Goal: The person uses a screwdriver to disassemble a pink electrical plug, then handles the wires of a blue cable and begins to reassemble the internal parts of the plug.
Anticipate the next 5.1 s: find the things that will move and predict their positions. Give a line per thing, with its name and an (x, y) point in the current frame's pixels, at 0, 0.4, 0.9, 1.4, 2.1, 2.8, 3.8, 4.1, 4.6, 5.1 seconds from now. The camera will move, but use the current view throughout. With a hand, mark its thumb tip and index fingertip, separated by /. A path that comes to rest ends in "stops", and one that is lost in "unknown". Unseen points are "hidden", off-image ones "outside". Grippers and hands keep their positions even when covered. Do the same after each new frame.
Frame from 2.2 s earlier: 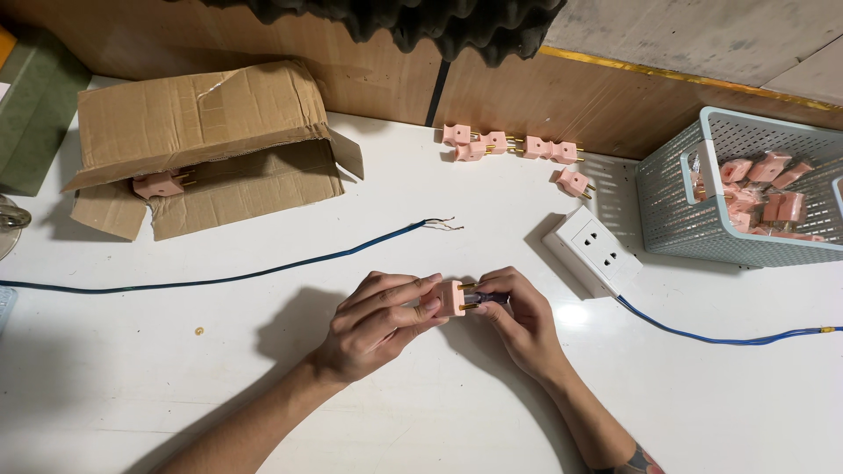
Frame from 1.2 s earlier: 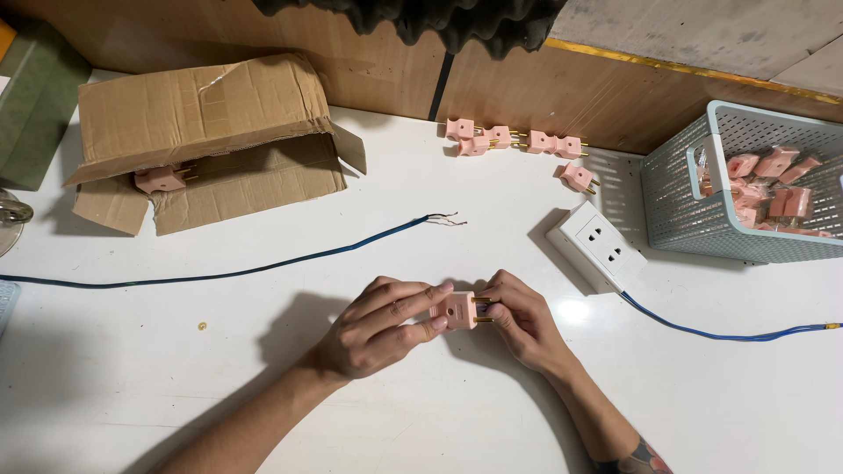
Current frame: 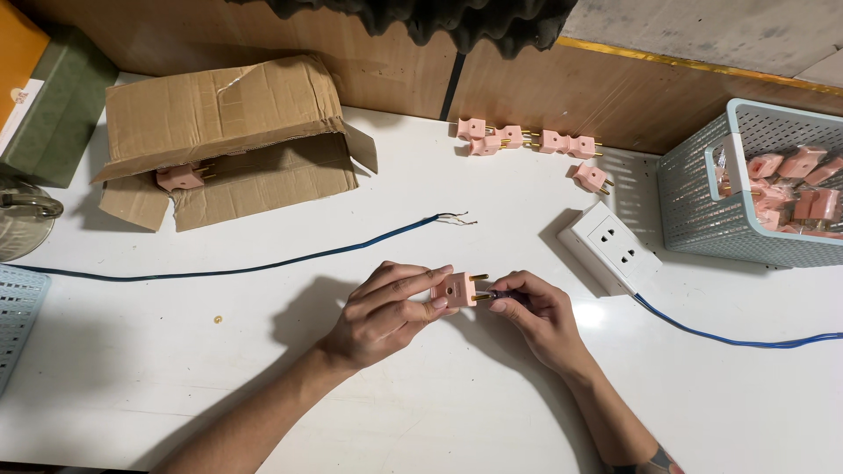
pink two-pin plug: (454, 291) (458, 294) (439, 261) (337, 201) (236, 161) (227, 157) stops
clear-handled tester screwdriver: (493, 295) (489, 296) (507, 273) (507, 273) (507, 273) (507, 273) (513, 272) (514, 272) (528, 245) (568, 264)
pink two-pin plug: (590, 178) (590, 178) (590, 178) (590, 178) (590, 178) (590, 178) (481, 273) (460, 268) (457, 303) (463, 337)
left hand: (449, 304)/(446, 306) (446, 299)/(445, 304) (425, 272)/(415, 267) (379, 220)/(362, 182) (369, 217)/(352, 179) (383, 225)/(364, 186) (484, 300)/(487, 263) (465, 286)/(475, 259) (465, 290)/(461, 282) (463, 362)/(479, 322)
right hand: (491, 302)/(491, 295) (503, 294)/(500, 294) (491, 268)/(491, 237) (325, 225)/(330, 199) (244, 163)/(257, 146) (402, 210)/(400, 190) (495, 302)/(498, 257) (517, 286)/(519, 253) (536, 265)/(543, 246) (571, 267)/(575, 252)

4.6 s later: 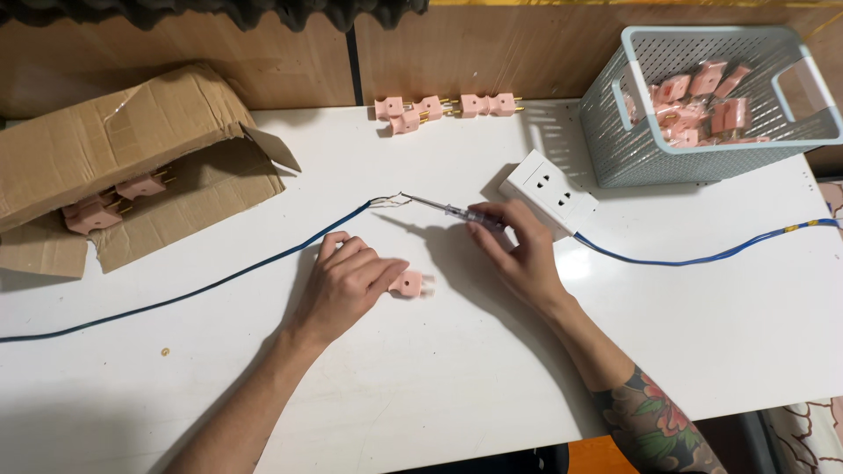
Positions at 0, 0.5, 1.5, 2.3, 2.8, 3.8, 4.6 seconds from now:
clear-handled tester screwdriver: (457, 212) (493, 222) (446, 295) (427, 312) stops
pink two-pin plug: (406, 283) (415, 314) (422, 313) stops
left hand: (405, 269)/(401, 262) (414, 339)/(423, 297) (428, 325)/(404, 310) (429, 332)/(398, 315) (427, 334)/(407, 309) stops
right hand: (469, 230)/(472, 210) (496, 224)/(498, 209) (451, 300)/(437, 264) (444, 315)/(439, 301) (458, 307)/(442, 296) (451, 312)/(438, 297) (451, 317)/(435, 303)

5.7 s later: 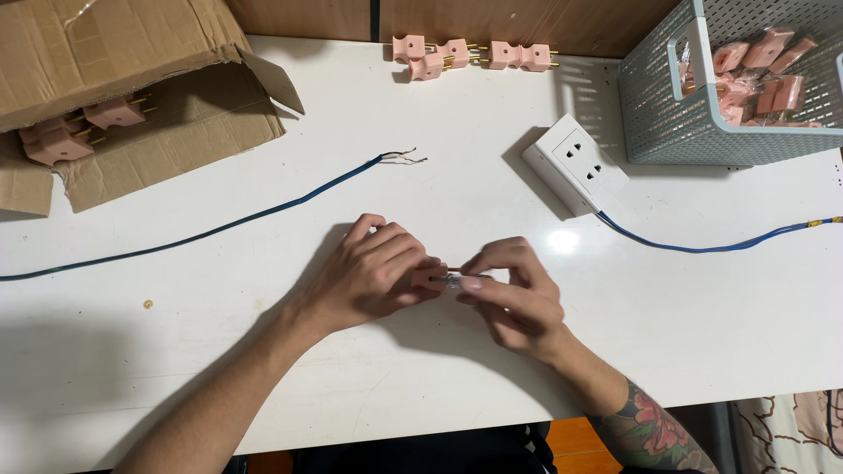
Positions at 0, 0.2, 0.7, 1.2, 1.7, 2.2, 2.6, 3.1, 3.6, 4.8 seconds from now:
clear-handled tester screwdriver: (450, 280) (499, 239) (477, 189) (466, 247) (470, 257) (450, 226) (478, 192) (512, 237) (422, 326) (497, 306)
pink two-pin plug: (429, 278) (419, 243) (418, 231) (392, 197) (383, 189) (366, 177) (370, 183) (423, 252) (424, 259) (428, 247)
tiny metal nut: hidden (430, 282) (430, 282) (430, 282) (430, 279) (406, 230) (404, 223) stops
left hand: (439, 287)/(420, 267) (424, 252)/(415, 249) (407, 232)/(412, 236) (382, 204)/(384, 200) (387, 200)/(385, 186) (367, 186)/(356, 168) (365, 192)/(373, 159) (430, 264)/(429, 241) (434, 270)/(422, 255) (432, 256)/(417, 242)
right hand: (469, 293)/(467, 281) (515, 248)/(537, 236) (497, 202)/(498, 169) (492, 237)/(483, 230) (484, 253)/(480, 247) (474, 228)/(467, 217) (499, 203)/(491, 188) (561, 252)/(543, 243) (401, 367)/(406, 364) (504, 366)/(501, 342)

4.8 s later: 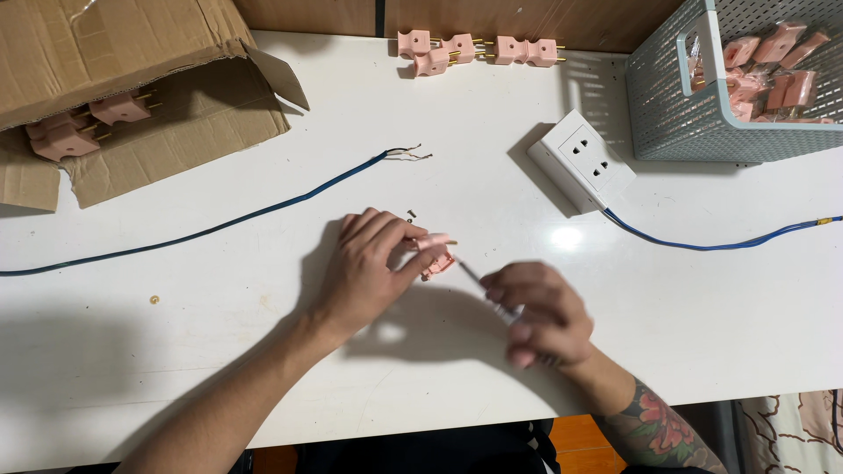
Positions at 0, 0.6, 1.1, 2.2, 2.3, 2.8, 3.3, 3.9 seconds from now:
clear-handled tester screwdriver: (501, 304) (487, 244) (522, 208) (483, 260) (481, 264) (480, 276) (473, 291) (466, 283)
pink two-pin plug: (432, 245) (387, 226) (422, 263) (428, 275) stops
pink plug cover shell: (439, 266) (439, 266) (465, 205) stops
left hand: (435, 255)/(421, 240) (385, 220)/(388, 200) (436, 267)/(429, 254) (439, 280)/(429, 269) (441, 279)/(430, 269) (445, 280)/(420, 275) (440, 284)/(427, 272) (440, 281)/(426, 272)
right hand: (508, 364)/(505, 341) (495, 247)/(487, 228) (538, 214)/(529, 196) (480, 275)/(474, 222) (475, 280)/(470, 225) (483, 297)/(462, 238) (472, 316)/(455, 271) (473, 289)/(463, 278)

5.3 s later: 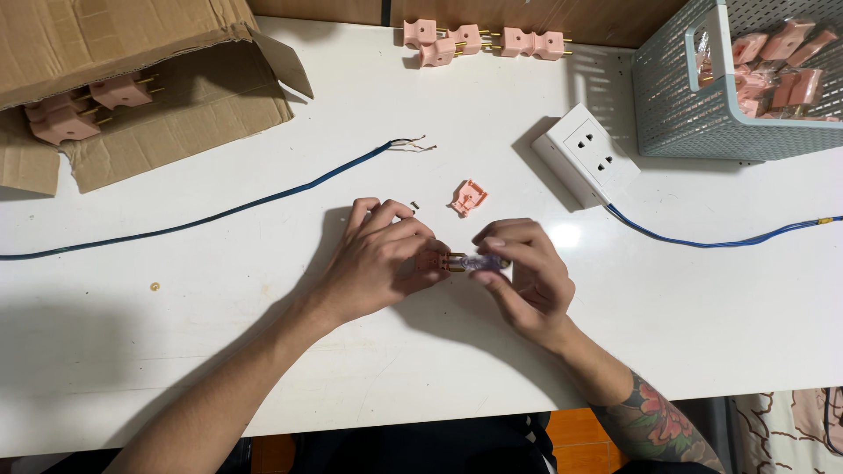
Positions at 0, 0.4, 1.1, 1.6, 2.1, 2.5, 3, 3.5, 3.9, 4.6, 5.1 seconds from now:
clear-handled tester screwdriver: (474, 263) (498, 248) (495, 237) (486, 241) (486, 243) (477, 248) (477, 250) (477, 249) (479, 247) (484, 259) (477, 263)
left hand: (445, 270)/(437, 256) (441, 261)/(436, 234) (399, 206)/(392, 169) (441, 275)/(424, 255) (445, 271)/(422, 260) (446, 271)/(423, 263) (444, 272)/(426, 262) (445, 271)/(425, 261) stops
right hand: (482, 272)/(486, 242) (506, 261)/(524, 229) (502, 240)/(522, 209) (489, 246)/(509, 218) (488, 249)/(512, 227) (485, 259)/(492, 225) (489, 261)/(491, 235) (490, 253)/(494, 229) (492, 255)/(492, 227) (480, 266)/(507, 246) (474, 271)/(492, 246)

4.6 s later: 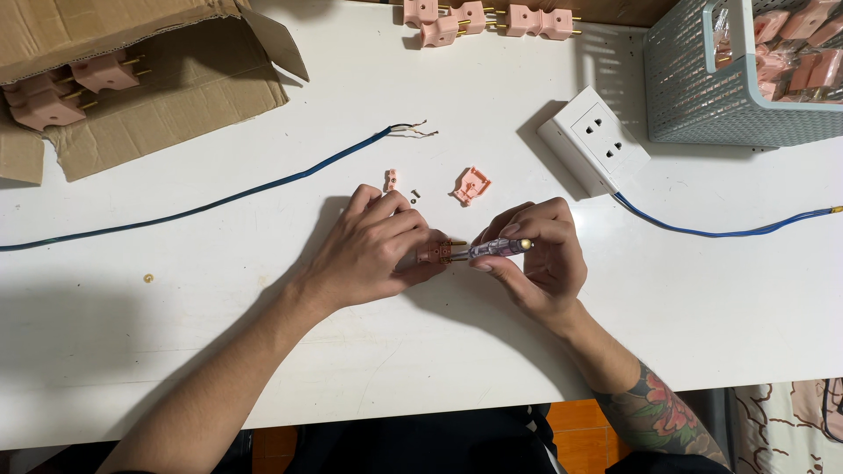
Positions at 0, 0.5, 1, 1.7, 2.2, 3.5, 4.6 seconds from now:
clear-handled tester screwdriver: (487, 250) (479, 255) (469, 259) (468, 259) (508, 236) (501, 140) (501, 140)
left hand: (442, 262)/(418, 253) (444, 262)/(420, 252) (445, 265)/(430, 248) (445, 264)/(432, 246) (448, 262)/(431, 246) (432, 263)/(439, 226) (437, 263)/(439, 226)
right hand: (482, 257)/(511, 236) (477, 262)/(495, 237) (489, 267)/(483, 241) (490, 274)/(481, 253) (543, 249)/(539, 227) (453, 262)/(451, 252) (473, 231)/(472, 223)

